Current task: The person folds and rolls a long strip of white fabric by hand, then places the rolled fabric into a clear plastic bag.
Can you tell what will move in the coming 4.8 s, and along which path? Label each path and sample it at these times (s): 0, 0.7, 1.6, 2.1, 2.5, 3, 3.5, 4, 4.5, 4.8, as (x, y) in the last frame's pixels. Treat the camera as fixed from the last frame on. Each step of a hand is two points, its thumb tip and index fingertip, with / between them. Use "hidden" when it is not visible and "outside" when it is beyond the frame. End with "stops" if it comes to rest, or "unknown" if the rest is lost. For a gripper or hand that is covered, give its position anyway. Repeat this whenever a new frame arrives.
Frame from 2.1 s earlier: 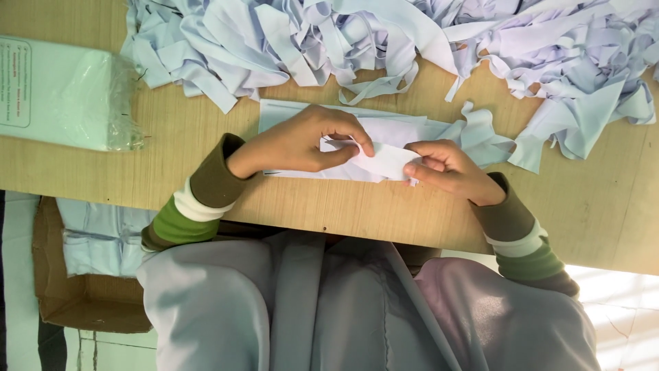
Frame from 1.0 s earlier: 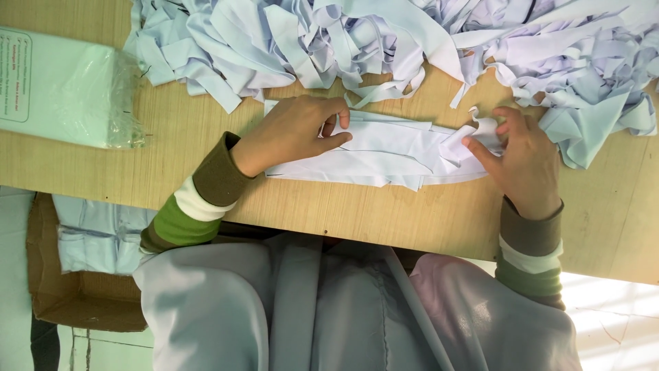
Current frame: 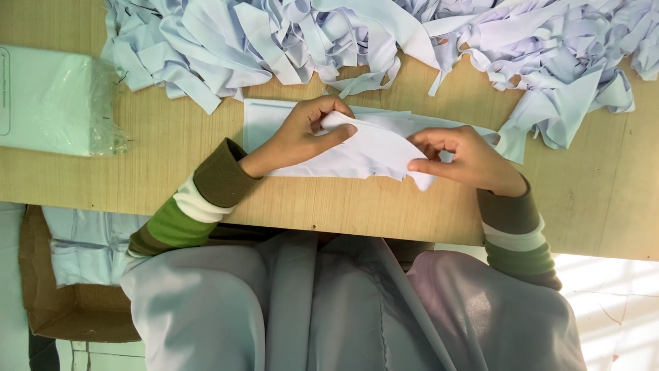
curved white fabric piece: (381, 144) (406, 142) (394, 147) stops
stack of flat white fabric pieces: (350, 153) (350, 153) (350, 141) (364, 143) (360, 155) (352, 154) (358, 155) (361, 142) (370, 148) (370, 148)
left hand: (352, 131)/(356, 123) (358, 138)/(345, 120) (268, 124)/(258, 115) (311, 135)/(311, 116) (317, 142)/(307, 107) (300, 114)/(293, 95) (305, 128)/(315, 101) (239, 100)/(260, 120) (349, 92)/(362, 68) (467, 89)/(481, 73)
right hand: (411, 167)/(408, 151) (463, 143)/(478, 143) (406, 136)/(404, 127) (346, 152)/(330, 135) (316, 128)/(305, 107) (330, 119)/(326, 106) (324, 125)/(323, 97) (380, 92)/(382, 83) (506, 75)/(527, 38) (512, 63)/(531, 37)

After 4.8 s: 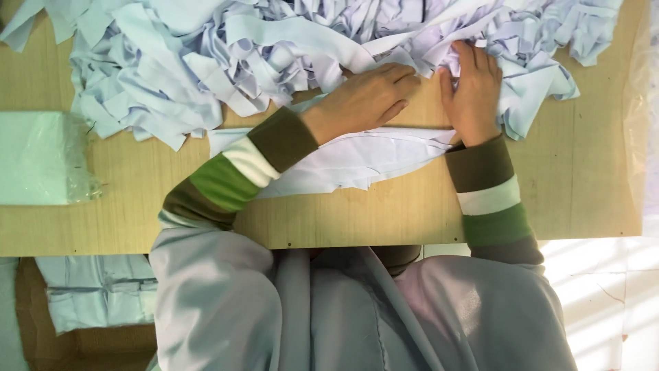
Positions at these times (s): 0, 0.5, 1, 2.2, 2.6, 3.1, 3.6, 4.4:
triangular white fabric piece: hidden (471, 46) (463, 52) (481, 43) (470, 88) (458, 81) (339, 142) hidden
left hand: (403, 99)/(412, 83) (420, 52)/(430, 28) (408, 68)/(418, 59) (440, 39)/(445, 5) (457, 95)/(454, 91) (405, 124)/(392, 120) (333, 146)/(327, 141) (356, 100)/(356, 65)
right hand: (445, 69)/(457, 44) (473, 48)/(474, 64) (476, 46)/(480, 34) (518, 49)/(501, 27) (502, 66)/(449, 58) (490, 75)/(472, 61) (359, 185)/(333, 136) (428, 81)/(413, 92)

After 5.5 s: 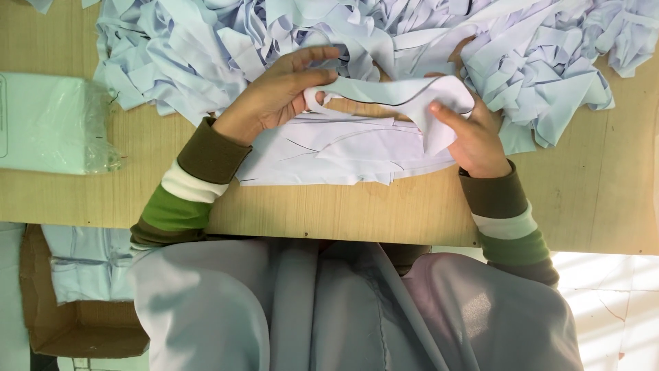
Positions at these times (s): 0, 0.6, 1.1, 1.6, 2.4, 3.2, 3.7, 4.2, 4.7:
white fabric panel with black edge: (402, 98) (374, 120) (386, 123) (301, 105) (341, 122) (337, 147) (340, 144) (345, 153) (345, 153)
left hand: (333, 74)/(341, 54) (268, 151)/(282, 136) (285, 128)/(291, 113) (301, 130)/(300, 94) (242, 111)/(225, 130) (246, 145)/(217, 152) (238, 146)/(218, 152) (309, 179)/(312, 129) (308, 175)/(310, 123)
right hand: (430, 107)/(428, 91) (448, 92)/(434, 92) (480, 90)/(456, 88) (310, 121)/(283, 103) (429, 130)/(441, 133) (419, 150)/(430, 157) (423, 146)/(434, 145) (340, 180)/(330, 143) (336, 182)/(323, 146)

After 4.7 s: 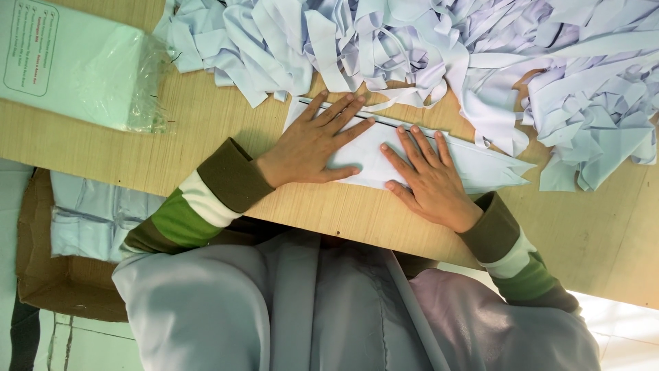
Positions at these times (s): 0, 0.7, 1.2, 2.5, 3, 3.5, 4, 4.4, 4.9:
wide tapered white fabric panel: (492, 105) (492, 105) (514, 148) (482, 142) (459, 146) (451, 181) (381, 154) (372, 152) (378, 153)
left hand: (361, 173)/(374, 120) (373, 183)/(383, 126) (488, 161)/(551, 127) (406, 119)/(417, 82) (466, 144)/(491, 138) (462, 144)/(481, 168) (316, 83)/(317, 103) (310, 97)/(301, 127) (305, 136)/(313, 123)
right hand: (386, 184)/(381, 146) (430, 167)/(441, 129) (496, 144)/(503, 148) (562, 167)/(557, 124) (503, 180)/(504, 116) (502, 196)/(484, 193) (494, 197)/(495, 195) (474, 173)/(474, 179) (488, 176)/(485, 179)

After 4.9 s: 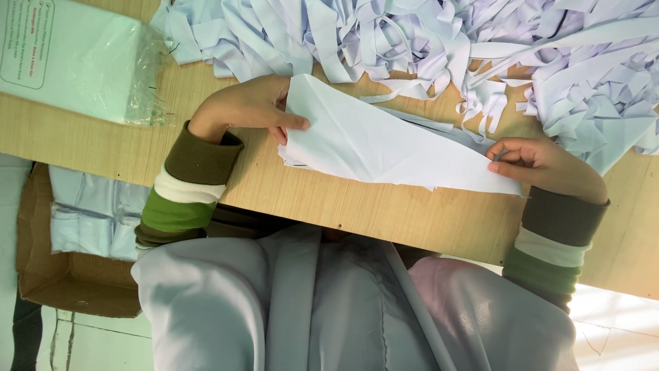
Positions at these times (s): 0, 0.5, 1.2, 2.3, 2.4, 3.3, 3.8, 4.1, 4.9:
left hand: (308, 127)/(316, 114) (306, 106)/(289, 106) (289, 114)/(298, 117) (301, 122)/(306, 104) (300, 122)/(308, 106) (307, 114)/(304, 93) (298, 131)/(308, 106) (290, 121)/(299, 113) (288, 125)/(299, 108)
right hand: (491, 166)/(488, 170) (484, 163)/(483, 165) (485, 161)/(486, 164) (422, 130)/(423, 121) (415, 129)/(412, 124) (415, 131)/(407, 132) (396, 127)/(398, 122) (400, 120)/(392, 125) (401, 123)/(396, 125)

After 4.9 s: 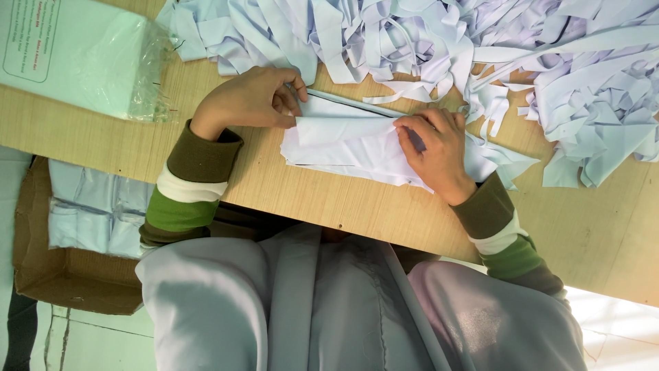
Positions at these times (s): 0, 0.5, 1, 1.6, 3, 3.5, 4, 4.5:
left hand: (292, 124)/(302, 107) (293, 107)/(296, 113) (294, 97)/(297, 94) (314, 109)/(298, 127) (323, 120)/(322, 115) (308, 134)/(302, 132) (304, 135)/(302, 126) (307, 117)/(305, 107)
right hand: (403, 124)/(399, 126) (399, 124)/(398, 126) (390, 131)/(384, 127) (388, 133)/(384, 127) (388, 136)/(384, 127) (392, 137)/(393, 124) (397, 143)/(391, 140) (415, 146)/(415, 126)

